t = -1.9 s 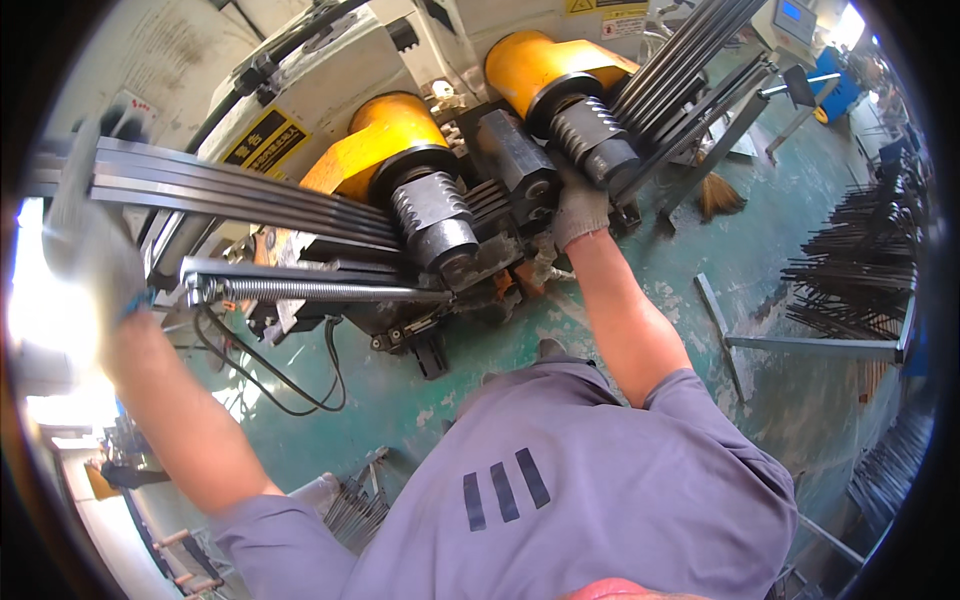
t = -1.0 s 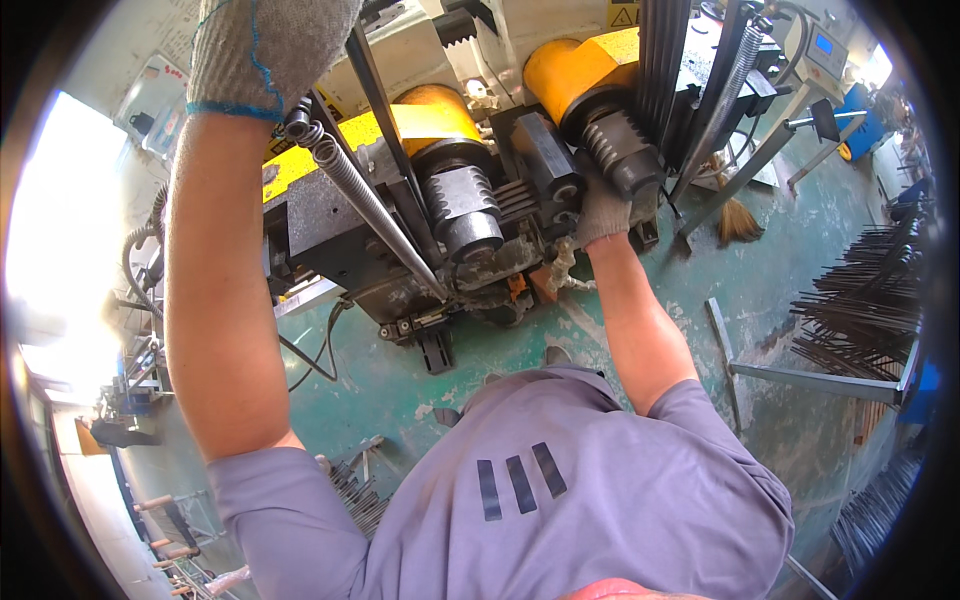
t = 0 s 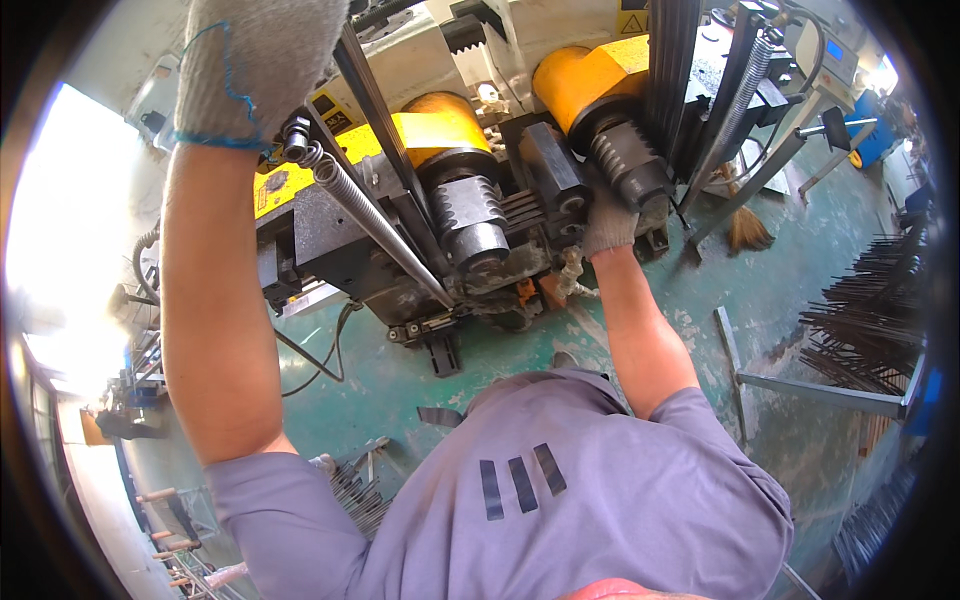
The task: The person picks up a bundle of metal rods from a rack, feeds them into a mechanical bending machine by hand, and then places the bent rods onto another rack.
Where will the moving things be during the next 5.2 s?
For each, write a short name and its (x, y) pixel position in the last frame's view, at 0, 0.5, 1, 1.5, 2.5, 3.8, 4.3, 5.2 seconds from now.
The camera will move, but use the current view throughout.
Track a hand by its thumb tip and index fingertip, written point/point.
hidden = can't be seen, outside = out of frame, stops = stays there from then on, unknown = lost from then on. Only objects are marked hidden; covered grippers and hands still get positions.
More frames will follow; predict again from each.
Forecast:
bundle of metal rods: (522, 211) (525, 220) (552, 241) (559, 235) (478, 550) hidden hidden hidden
left hand: outside outside outside (299, 13)/(301, 25) outside unknown
right hand: (590, 164)/(595, 155) (588, 186)/(585, 173) (590, 186)/(579, 186) (583, 199)/(573, 189) (437, 375)/(441, 366) unknown

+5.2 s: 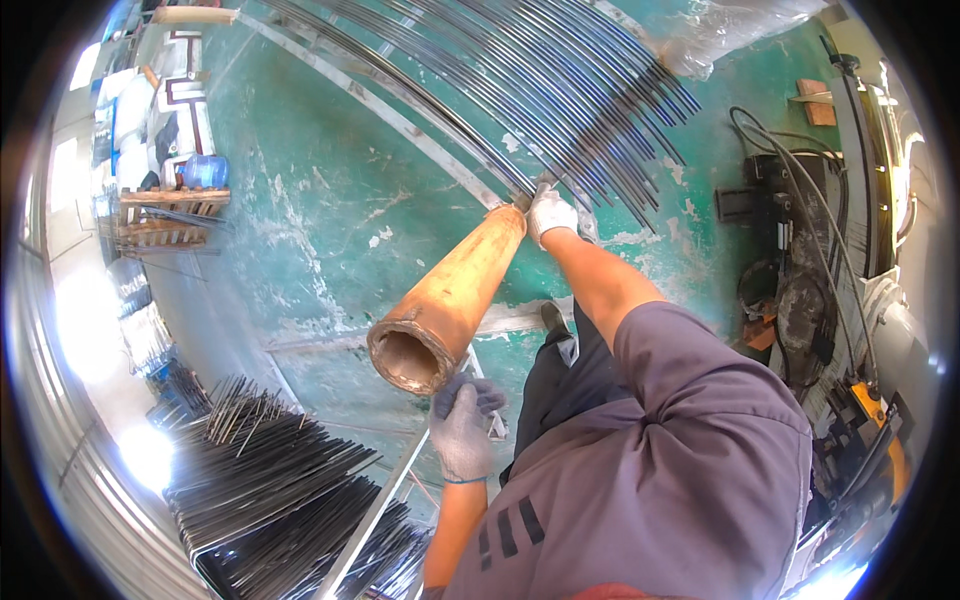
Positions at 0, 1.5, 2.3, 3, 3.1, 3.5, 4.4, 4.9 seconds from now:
bundle of metal rods: (427, 108) (770, 468) (849, 477) (850, 441) (852, 442) (852, 442) (860, 451) (858, 427)
left hand: (467, 390)/(469, 378) (834, 457)/(840, 446) unknown
right hand: (537, 205)/(547, 192) (740, 504)/(745, 495) (819, 515)/(820, 505) (823, 444)/(829, 450) (821, 446)/(828, 451) (826, 443)/(831, 447) (838, 491)/(835, 471) (802, 482)/(800, 467)

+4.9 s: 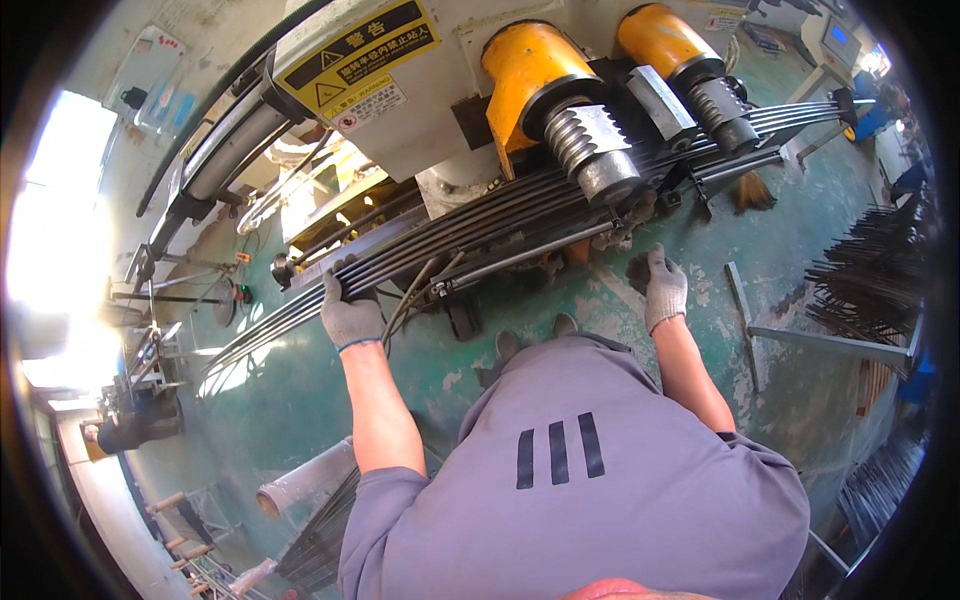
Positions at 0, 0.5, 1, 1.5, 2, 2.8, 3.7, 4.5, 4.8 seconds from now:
bundle of metal rods: (547, 195) (534, 201) (423, 246) (373, 267) (392, 263) (507, 201) (570, 200) (615, 153) (617, 150)
left hand: (325, 275)/(337, 262) (372, 258)/(390, 239) (224, 361)/(233, 346) (217, 358)/(224, 346) (232, 351)/(237, 339) (227, 370)/(240, 352) (421, 297)/(414, 280) (354, 305)/(377, 287) (287, 274)/(314, 240)
right hand: (656, 243)/(639, 254) (637, 245)/(632, 255) (653, 311)/(652, 322) (661, 330)/(660, 339) (611, 320)/(611, 327) (612, 318)/(620, 325) (643, 316)/(649, 323) (670, 196)/(669, 184) (684, 156)/(673, 145)

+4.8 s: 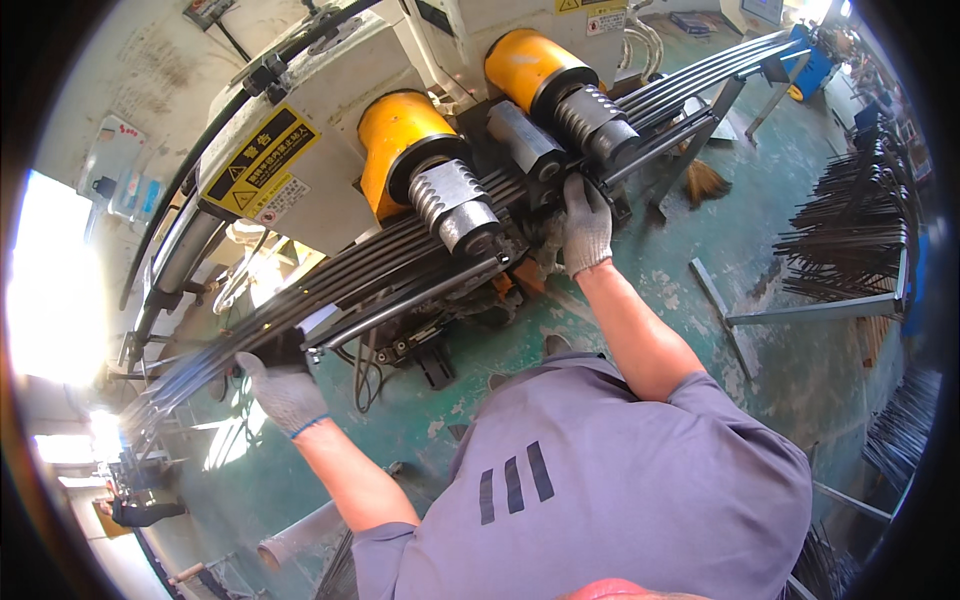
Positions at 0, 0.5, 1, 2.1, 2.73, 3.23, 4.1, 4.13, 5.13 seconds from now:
bundle of metal rods: (502, 190) (498, 189) (498, 191) (497, 191) (497, 192) (502, 201) (500, 204) (499, 205) (539, 544)
left hand: (236, 353)/(255, 322) (142, 214)/(153, 200) outside outside outside outside/(318, 1) outside/(310, 13) outside/(309, 12) outside
right hand: (573, 176)/(565, 167) (562, 154)/(556, 145) (552, 138)/(553, 128) (550, 138)/(554, 126) (555, 147)/(550, 129) (552, 161)/(547, 148) (547, 166)/(538, 153) (547, 167)/(537, 154) (428, 456)/(421, 441)

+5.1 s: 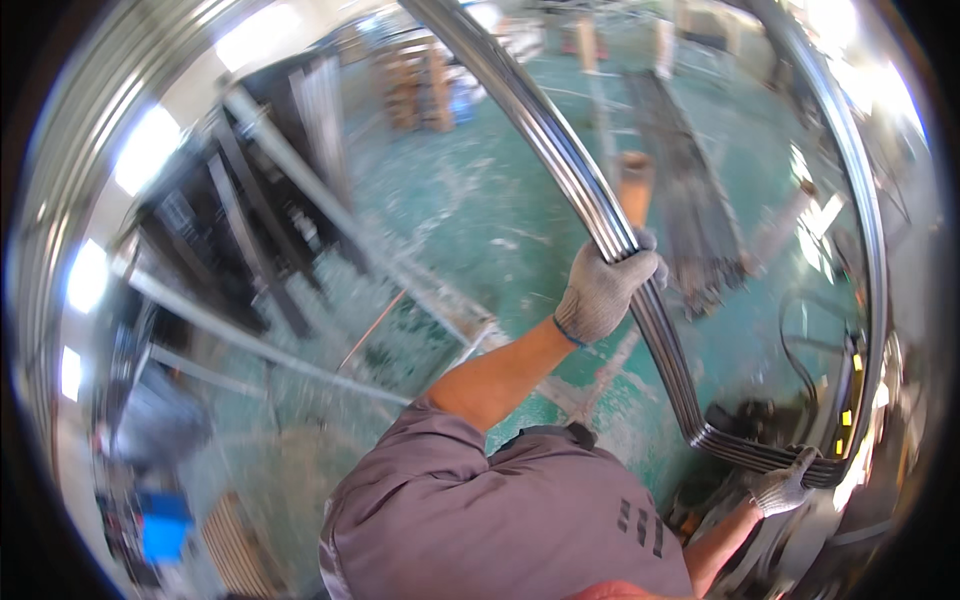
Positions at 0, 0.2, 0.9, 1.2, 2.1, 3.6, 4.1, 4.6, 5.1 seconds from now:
bundle of metal rods: (758, 457) (714, 386) (260, 226) (211, 249) hidden hidden hidden hidden hidden
bundle of metal rods: hidden hidden hidden hidden hidden (653, 249) (638, 357) (725, 476) (779, 537)
left hand: (651, 260)/(651, 243) (490, 264)/(487, 249) (200, 266)/(203, 261) (203, 281)/(210, 272) (560, 248)/(561, 250) (630, 285)/(627, 292) (664, 316)/(661, 319) (801, 367)/(803, 369) (874, 348)/(876, 354)
right hand: (814, 452)/(812, 451) (779, 338)/(778, 338) (248, 88)/(255, 72) (172, 199)/(172, 186) (656, 301)/(667, 296) (645, 371)/(646, 379) (568, 553)/(570, 553) outside outside

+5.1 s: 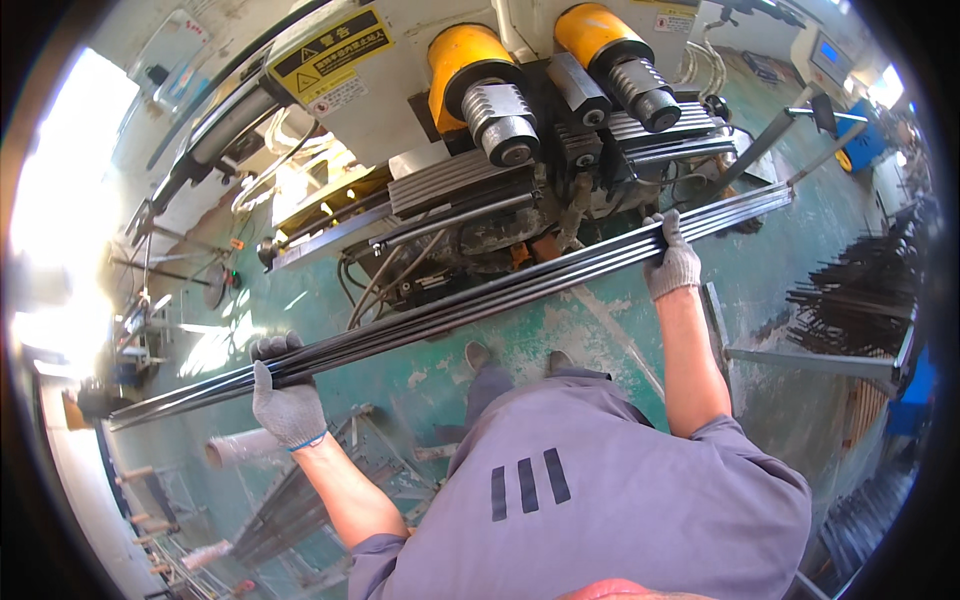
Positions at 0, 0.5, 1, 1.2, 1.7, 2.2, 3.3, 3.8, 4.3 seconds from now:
bundle of metal rods: (510, 291) (491, 190) (507, 180) (509, 177) (500, 182) (497, 180) (443, 198) (455, 203) (564, 197)
left hand: (258, 363)/(258, 344) (273, 262)/(288, 254) (289, 248)/(302, 236) (286, 249)/(299, 237) (288, 244)/(301, 233) (319, 232)/(333, 219) (209, 319)/(217, 303) (201, 310)/(214, 299) (211, 341)/(226, 328)
right hand: (674, 212)/(661, 215) (548, 155)/(550, 155) (550, 174)/(548, 168) (551, 179)/(550, 180) (583, 198)/(571, 212) (581, 222)/(572, 234) (584, 312)/(582, 322) (591, 356)/(602, 356) (562, 310)/(566, 317)

